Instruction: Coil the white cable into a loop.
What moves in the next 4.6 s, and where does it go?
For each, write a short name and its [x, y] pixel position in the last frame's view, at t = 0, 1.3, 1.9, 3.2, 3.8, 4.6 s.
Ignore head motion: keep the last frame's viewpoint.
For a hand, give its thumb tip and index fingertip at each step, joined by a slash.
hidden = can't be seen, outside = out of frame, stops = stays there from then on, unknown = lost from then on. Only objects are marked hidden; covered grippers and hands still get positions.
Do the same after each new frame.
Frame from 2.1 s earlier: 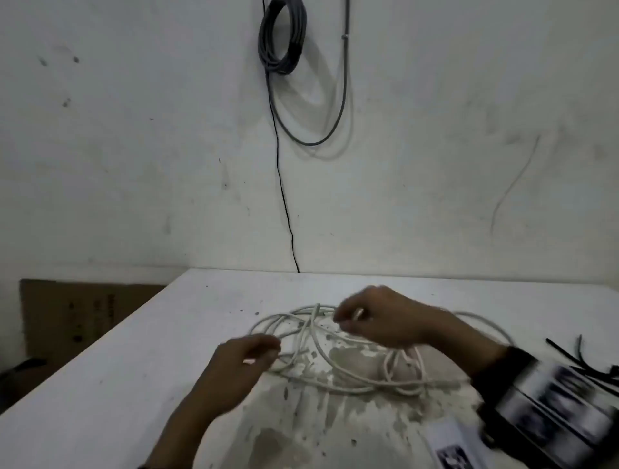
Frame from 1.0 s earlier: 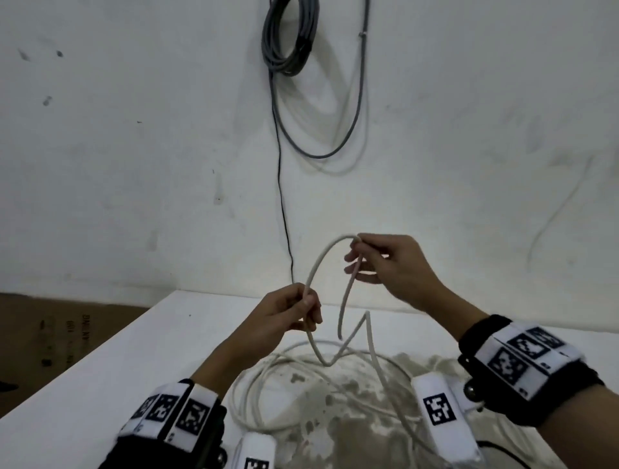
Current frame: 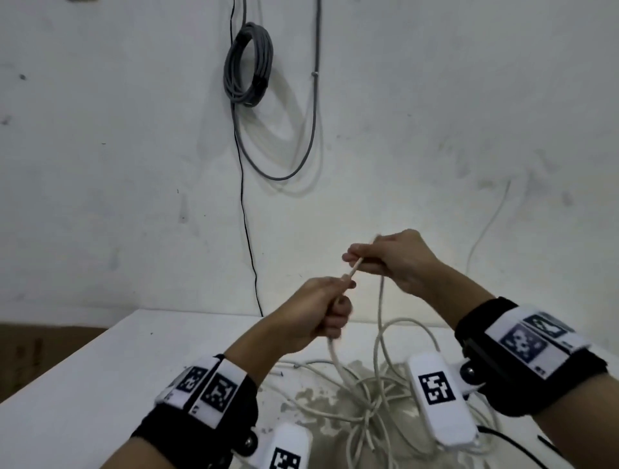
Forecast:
white cable: [356, 269] [284, 292] [328, 278] [308, 314] [320, 296] [274, 235]
left hand: [347, 271]/[357, 286] [193, 182]/[198, 171] [308, 272]/[321, 263] [297, 266]/[315, 287] [289, 259]/[301, 284] [224, 212]/[242, 235]
right hand: [353, 251]/[357, 253] [364, 368]/[378, 385] [345, 277]/[357, 275] [327, 283]/[318, 289] [343, 266]/[333, 273] [340, 306]/[323, 305]

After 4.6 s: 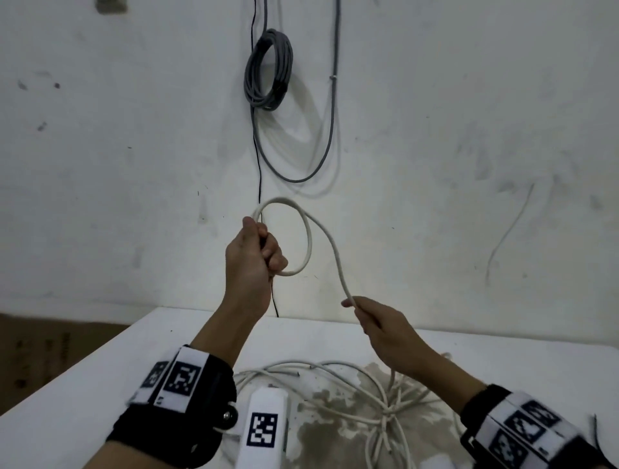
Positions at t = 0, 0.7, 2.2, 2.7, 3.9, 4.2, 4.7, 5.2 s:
white cable: [295, 237] [298, 256] [291, 229] [314, 258] [326, 320] [321, 291] [319, 291] [323, 323]
left hand: [247, 214]/[265, 236] [339, 270]/[322, 282] [261, 198]/[277, 215] [354, 292]/[339, 281] [322, 282]/[298, 303] [284, 252]/[282, 277] [284, 254]/[290, 272] [307, 275]/[310, 299]
right hand: [359, 308]/[341, 307] [353, 316]/[352, 320] [341, 320]/[323, 300] [336, 323]/[319, 316] [387, 295]/[391, 294] [365, 299]/[354, 293] [366, 313]/[362, 308] [401, 297]/[394, 291]

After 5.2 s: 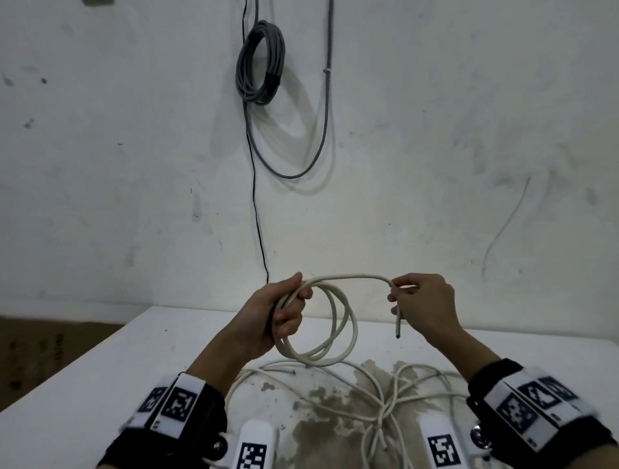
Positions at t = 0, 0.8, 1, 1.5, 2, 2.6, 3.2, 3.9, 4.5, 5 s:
white cable: [317, 321] [307, 290] [308, 280] [316, 275] [325, 293] [330, 312] [358, 300] [363, 290] [354, 290] [348, 284]
left hand: [300, 272]/[302, 297] [268, 256]/[272, 284] [265, 249]/[273, 274] [268, 242]/[286, 266] [289, 257]/[307, 283] [308, 262]/[313, 284] [331, 277]/[350, 266] [322, 280]/[349, 272] [302, 266]/[344, 273] [300, 233]/[319, 259]
right hand: [397, 293]/[390, 288] [337, 330]/[339, 290] [341, 310]/[333, 309] [325, 311]/[330, 308] [318, 327]/[335, 342] [374, 293]/[374, 308] [401, 266]/[389, 297] [405, 279]/[403, 297] [397, 287]/[382, 302] [400, 273]/[391, 256]

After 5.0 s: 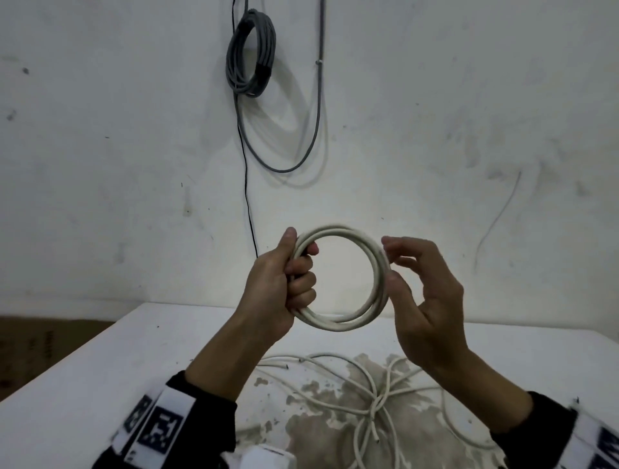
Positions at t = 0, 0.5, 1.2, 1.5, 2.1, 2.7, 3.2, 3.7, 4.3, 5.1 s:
white cable: [339, 278] [346, 328] [365, 364] [376, 343] [366, 358] [378, 390] [393, 340] [381, 335] [378, 347] [427, 403]
left hand: [291, 227]/[310, 253] [340, 258]/[354, 300] [361, 279]/[345, 319] [358, 266]/[344, 305] [363, 281]/[349, 319] [363, 266]/[379, 327] [342, 265]/[379, 300] [342, 269]/[343, 319] [350, 289]/[348, 325] [411, 337]/[429, 339]
right hand: [391, 266]/[382, 249] [366, 279]/[365, 279] [350, 310]/[371, 259] [371, 295]/[387, 261] [373, 303]/[358, 313] [382, 318]/[365, 309] [411, 283]/[398, 291] [401, 286]/[395, 282] [401, 294]/[378, 291] [420, 335]/[433, 358]

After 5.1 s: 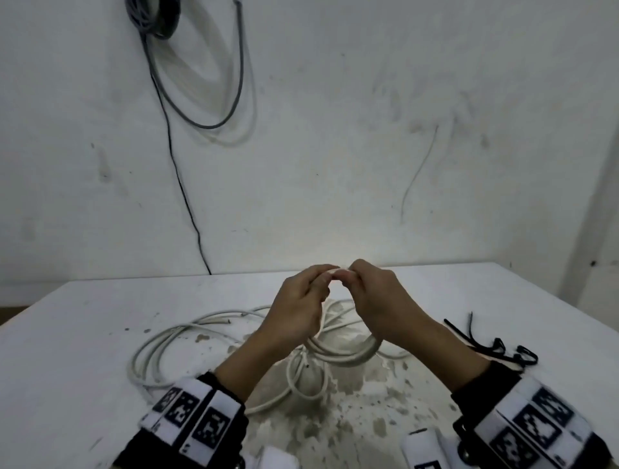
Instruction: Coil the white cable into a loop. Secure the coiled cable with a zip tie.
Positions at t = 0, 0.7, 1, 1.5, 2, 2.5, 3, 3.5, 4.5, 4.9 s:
white cable: [342, 324] [369, 326] [372, 324] [381, 338] [409, 358] [419, 366] [375, 359] [307, 379] [323, 398] [317, 395]
black zip tie: hidden hidden hidden hidden hidden [521, 345] [383, 338] [303, 372] [309, 324] [306, 319]
left hand: [328, 270]/[344, 271] [350, 282]/[367, 280] [355, 283]/[364, 264] [368, 289]/[378, 277] [403, 315]/[409, 309] [417, 324]/[426, 319] [370, 313]/[381, 304] [303, 333]/[310, 326] [310, 348]/[320, 332] [308, 348]/[318, 334]
right hand: [336, 268]/[348, 287] [386, 293]/[376, 277] [391, 284]/[378, 275] [397, 292]/[383, 285] [425, 308]/[423, 312] [528, 345]/[538, 345] [386, 296]/[380, 294] [311, 327]/[306, 324] [311, 359]/[304, 344] [306, 354]/[312, 349]

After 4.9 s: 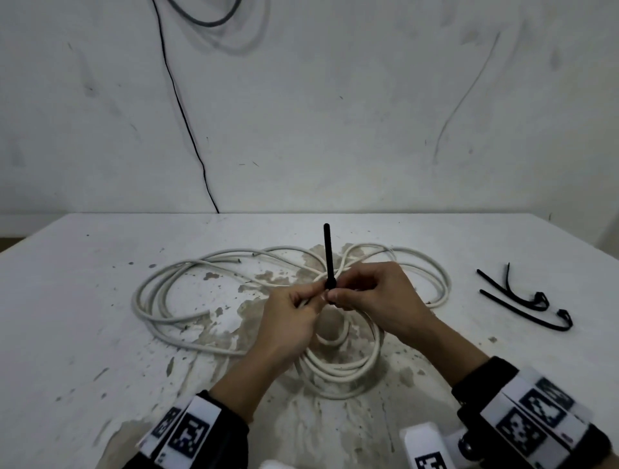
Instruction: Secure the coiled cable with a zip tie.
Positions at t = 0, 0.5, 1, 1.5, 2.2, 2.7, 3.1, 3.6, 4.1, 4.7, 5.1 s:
white cable: [339, 340] [322, 319] [320, 318] [324, 326] [319, 330] [321, 324] [316, 323] [313, 318] [313, 324] [305, 336] [303, 337]
black zip tie: [329, 259] [326, 273] [320, 284] [326, 281] [327, 279] [323, 268] [324, 256] [316, 250] [315, 261] [313, 278] [315, 279]
left hand: [329, 291]/[341, 277] [307, 279]/[315, 272] [305, 272]/[313, 263] [315, 269]/[326, 264] [321, 277]/[333, 263] [316, 269]/[327, 258] [311, 269]/[322, 260] [303, 267]/[316, 258] [302, 276]/[313, 269] [299, 285]/[304, 277] [293, 286]/[308, 275]
right hand: [328, 297]/[334, 292] [326, 246]/[320, 260] [314, 271]/[315, 277] [318, 262]/[319, 273] [326, 254]/[333, 252] [323, 251]/[327, 248] [331, 229]/[334, 232] [311, 247]/[316, 240] [312, 247]/[321, 242] [313, 267]/[318, 265] [312, 267]/[324, 264]

